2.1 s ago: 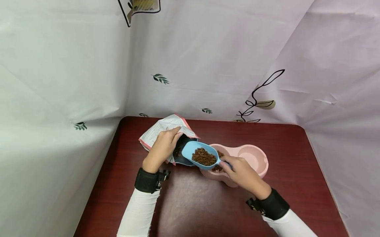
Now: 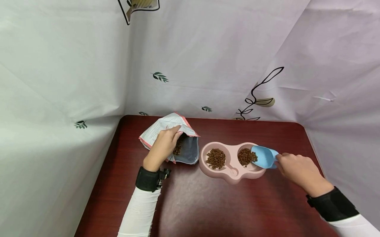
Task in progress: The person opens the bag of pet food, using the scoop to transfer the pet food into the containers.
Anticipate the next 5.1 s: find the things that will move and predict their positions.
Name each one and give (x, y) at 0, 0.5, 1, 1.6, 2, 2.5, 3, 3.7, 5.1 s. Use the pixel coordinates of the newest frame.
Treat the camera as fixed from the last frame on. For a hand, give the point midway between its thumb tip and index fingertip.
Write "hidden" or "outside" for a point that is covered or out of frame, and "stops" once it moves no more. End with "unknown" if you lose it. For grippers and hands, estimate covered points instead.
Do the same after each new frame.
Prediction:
light blue plastic scoop: (265, 157) (265, 154) (279, 144) (281, 151) (276, 152) stops
left hand: (183, 129) (183, 129) (183, 129) (183, 130) (183, 130) (183, 130) (183, 130) (183, 132) (169, 159)
right hand: (282, 166) (284, 164) (294, 159) (286, 164) (279, 163) (278, 163) (281, 164) (261, 162) (196, 149)

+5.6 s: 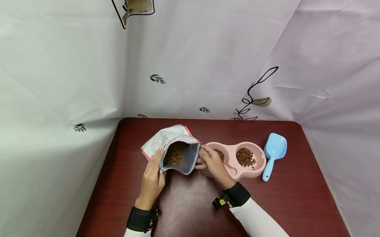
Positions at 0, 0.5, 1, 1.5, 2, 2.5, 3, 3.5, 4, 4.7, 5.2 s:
red and white pet food bag: (172, 148) (169, 150) (168, 165) (172, 173) (188, 175) (194, 172) stops
left hand: (162, 162) (156, 161) (143, 165) (146, 162) (164, 155) (174, 148) (174, 148) (173, 146) (174, 144) (179, 146) (180, 147)
right hand: (199, 149) (191, 142) (187, 152) (195, 164) (215, 169) (223, 163) (223, 162) (227, 156) stops

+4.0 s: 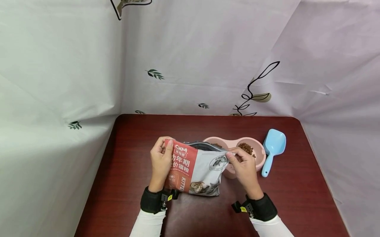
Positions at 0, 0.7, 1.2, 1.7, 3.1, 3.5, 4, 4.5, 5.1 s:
left hand: (174, 142) (179, 144) (180, 144) (187, 146) stops
right hand: (228, 155) (228, 154) (228, 154) (228, 154) (224, 154) (217, 150) (214, 151) (215, 153) (215, 154)

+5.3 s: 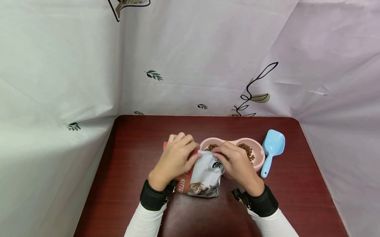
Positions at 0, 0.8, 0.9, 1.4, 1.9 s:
left hand: (201, 152) (205, 155) (204, 157) (205, 161) (207, 164)
right hand: (214, 155) (208, 156) (208, 158) (213, 164) (216, 168)

